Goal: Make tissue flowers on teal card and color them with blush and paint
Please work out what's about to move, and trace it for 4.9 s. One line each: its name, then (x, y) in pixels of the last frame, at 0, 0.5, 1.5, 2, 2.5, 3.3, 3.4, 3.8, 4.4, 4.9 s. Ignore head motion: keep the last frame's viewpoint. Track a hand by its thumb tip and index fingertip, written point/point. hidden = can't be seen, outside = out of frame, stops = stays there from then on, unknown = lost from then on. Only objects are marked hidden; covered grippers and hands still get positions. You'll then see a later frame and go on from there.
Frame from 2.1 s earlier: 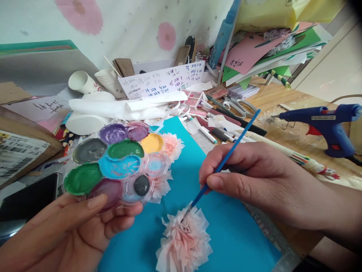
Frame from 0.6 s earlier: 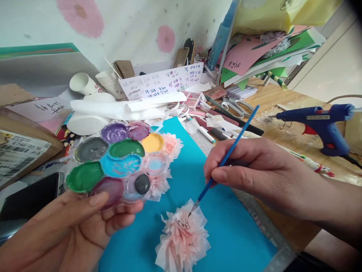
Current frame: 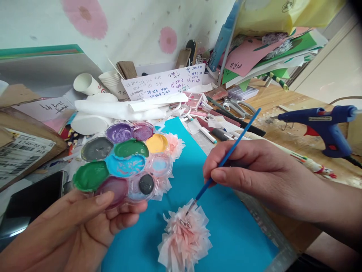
flower-shaped paint palette: (126, 165) (126, 165) (133, 171) (132, 171) (134, 166) stops
thin blue paintbrush: (223, 162) (222, 164) (233, 147) (229, 145) (227, 159) (225, 162) (224, 164) (224, 163) (221, 163) (218, 164)
left hand: (126, 189)/(115, 181) (125, 190)/(111, 182) (134, 198)/(128, 192) (131, 196)/(114, 207) (131, 189)/(126, 185) (129, 190)/(127, 186) (130, 189)/(126, 187) (131, 188)/(129, 184) (131, 190)/(128, 185) (133, 186)/(131, 182)
right hand: (206, 177)/(207, 186) (205, 176)/(207, 184) (197, 166)/(195, 165) (212, 157)/(208, 157) (211, 173)/(212, 175) (208, 177)/(210, 180) (207, 178)/(210, 182) (206, 178)/(209, 182) (201, 180)/(204, 183) (200, 181)/(202, 184)

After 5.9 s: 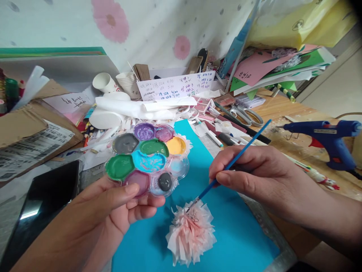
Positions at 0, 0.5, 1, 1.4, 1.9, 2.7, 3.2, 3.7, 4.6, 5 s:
thin blue paintbrush: (229, 165) (227, 165) (229, 163) (227, 165) (227, 165) (230, 164) (230, 166) (240, 159) (237, 160) (233, 160)
left hand: (145, 181)/(142, 172) (144, 180)/(140, 175) (144, 181)/(140, 173) (144, 181)/(136, 180) (142, 181)/(139, 180) (144, 180)/(140, 179) (148, 185)/(134, 184) (155, 190)/(151, 173) (152, 187)/(146, 178) (146, 181)/(140, 179)
right hand: (210, 178)/(213, 183) (210, 174)/(211, 182) (210, 176)/(211, 183) (211, 175)/(211, 183) (210, 175)/(211, 183) (211, 176)/(213, 182) (212, 180)/(215, 187) (219, 173)/(220, 180) (216, 176)/(217, 181) (216, 172)/(217, 177)

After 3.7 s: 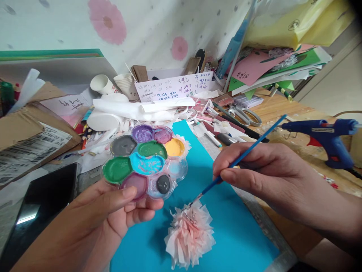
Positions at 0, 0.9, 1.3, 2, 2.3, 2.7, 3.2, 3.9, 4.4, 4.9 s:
flower-shaped paint palette: (147, 164) (147, 164) (147, 164) (147, 163) (147, 163) (147, 163) (153, 170) (152, 167) stops
thin blue paintbrush: (238, 160) (235, 161) (231, 161) (234, 164) (235, 165) (238, 163) (261, 157) (243, 164) (235, 163) (241, 166)
left hand: (153, 193)/(149, 176) (150, 189)/(144, 180) (144, 183)/(138, 181) (144, 185)/(138, 183) (141, 184)/(130, 192) (147, 186)/(130, 191) (156, 199)/(143, 194) (152, 193)/(138, 190) (152, 190)/(139, 184) (148, 190)/(133, 195)
right hand: (217, 174)/(218, 181) (215, 177)/(216, 182) (214, 173)/(216, 178) (216, 177)/(218, 183) (218, 179)/(220, 185) (221, 175)/(223, 182) (223, 179)/(220, 176) (227, 175)/(227, 179) (221, 173)/(222, 177) (225, 177)/(228, 181)

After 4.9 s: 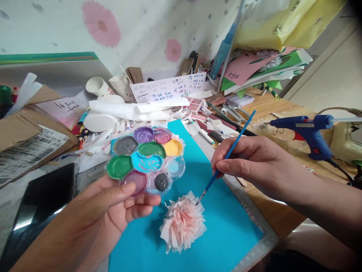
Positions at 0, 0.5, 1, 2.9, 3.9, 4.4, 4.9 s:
left hand: (143, 183)/(129, 189) (144, 182)/(136, 180) (140, 182)/(128, 186) (155, 188)/(140, 176) unknown

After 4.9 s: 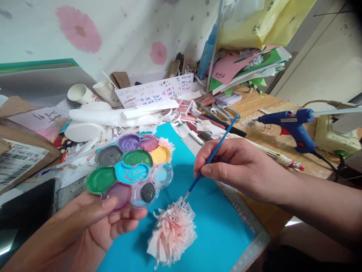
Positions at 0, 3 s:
flower-shaped paint palette: (131, 172) (135, 179)
thin blue paintbrush: (209, 160) (202, 154)
left hand: (129, 200)/(108, 203) (130, 207)/(122, 206)
right hand: (200, 170)/(196, 173) (178, 174)/(180, 174)

